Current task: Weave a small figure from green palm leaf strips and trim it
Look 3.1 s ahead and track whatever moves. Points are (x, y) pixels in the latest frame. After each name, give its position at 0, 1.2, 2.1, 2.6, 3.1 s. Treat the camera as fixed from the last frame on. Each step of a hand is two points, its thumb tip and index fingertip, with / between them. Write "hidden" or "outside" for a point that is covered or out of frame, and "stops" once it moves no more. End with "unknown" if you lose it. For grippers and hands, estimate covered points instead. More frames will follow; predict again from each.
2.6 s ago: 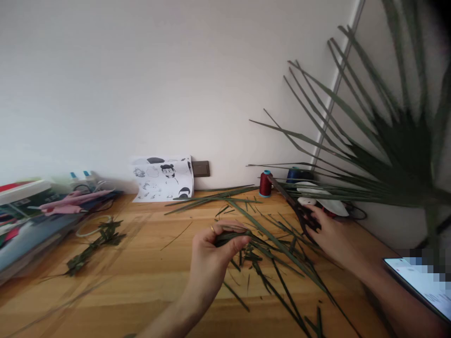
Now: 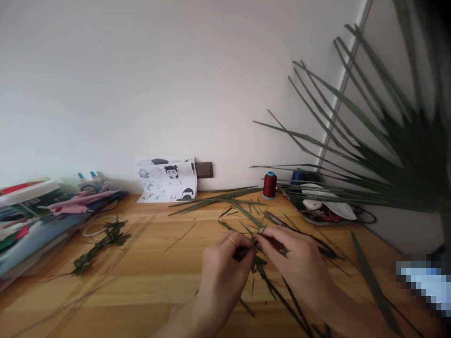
woven palm leaf figure: (245, 249) (235, 240) (243, 247) (241, 244) (232, 235)
left hand: (252, 247)/(255, 252) (247, 236)/(245, 237) (251, 245)/(254, 244) (250, 242)/(252, 242) (246, 234)/(245, 233)
right hand: (260, 238)/(257, 241) (272, 225)/(265, 222) (256, 234)/(254, 239) (263, 222)/(269, 234) (314, 244)/(312, 250)

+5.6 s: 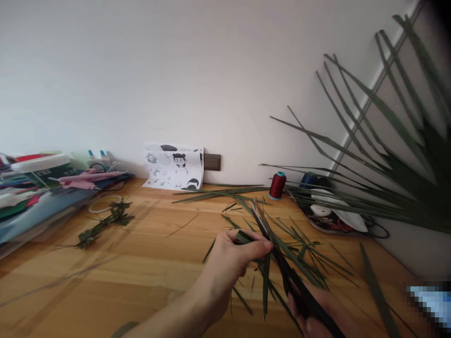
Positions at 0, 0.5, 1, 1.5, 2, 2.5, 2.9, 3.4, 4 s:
black-handled scissors: hidden hidden hidden (330, 230) (348, 220) (349, 218) (310, 222) (303, 220) (291, 224)
woven palm leaf figure: (256, 250) (259, 249) (267, 262) (262, 252) (276, 282) (261, 256) (258, 243) (265, 255) (268, 276)
left hand: (272, 242)/(267, 248) (275, 245)/(270, 250) (286, 260)/(281, 265) (283, 255)/(277, 255) (301, 302)/(305, 304) (282, 258)/(278, 257) (266, 237)/(272, 239) (267, 239)/(281, 239) (279, 257)/(284, 251)

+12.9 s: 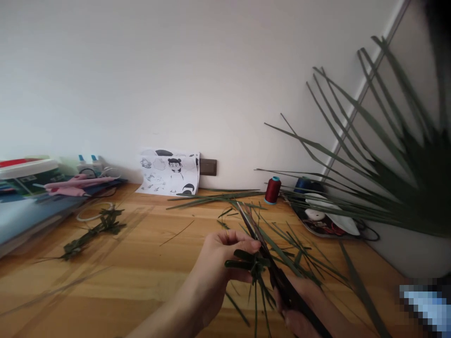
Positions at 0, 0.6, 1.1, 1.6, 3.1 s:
black-handled scissors: hidden hidden (326, 232) (342, 232) (320, 231)
woven palm leaf figure: (254, 263) (254, 275) (268, 285) (277, 305) (272, 303)
left hand: (259, 241)/(255, 249) (266, 247)/(260, 256) (275, 259)/(267, 267) (289, 282)/(279, 288) (281, 276)/(272, 280)

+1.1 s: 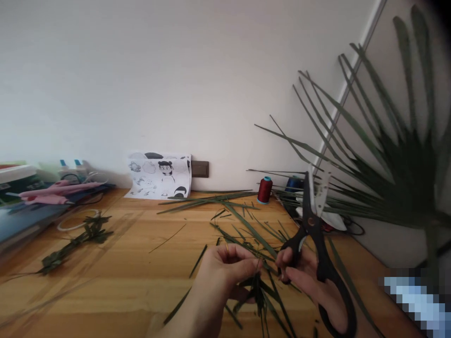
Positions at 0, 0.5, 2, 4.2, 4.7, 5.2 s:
black-handled scissors: (312, 229) (327, 229) (307, 229) hidden (274, 244) (290, 237)
woven palm leaf figure: (256, 285) (266, 306) (262, 303) (218, 241) stops
left hand: (264, 259)/(256, 268) (278, 281)/(268, 288) (270, 275)/(262, 280) (231, 221)/(229, 226) (231, 220)/(229, 222) (230, 222)/(227, 225)

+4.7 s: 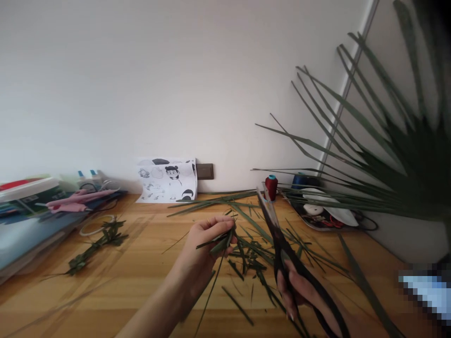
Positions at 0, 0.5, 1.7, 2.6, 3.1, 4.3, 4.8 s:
black-handled scissors: (280, 242) (295, 235) (303, 241) stops
woven palm leaf figure: (223, 240) (223, 240) (267, 280) (273, 277) (273, 284) (281, 287) (271, 280)
left hand: (235, 220)/(234, 222) (235, 222)/(232, 225) (268, 281)/(262, 264) (270, 269)/(271, 274) (273, 291)/(284, 304) (282, 295)/(283, 305) (269, 276)/(276, 262)
right hand: (289, 269)/(285, 292) (284, 258)/(288, 276) (279, 274)/(281, 298) (278, 275)/(276, 288) (279, 286)/(284, 298) (292, 293)/(294, 289) (286, 271)/(283, 258)

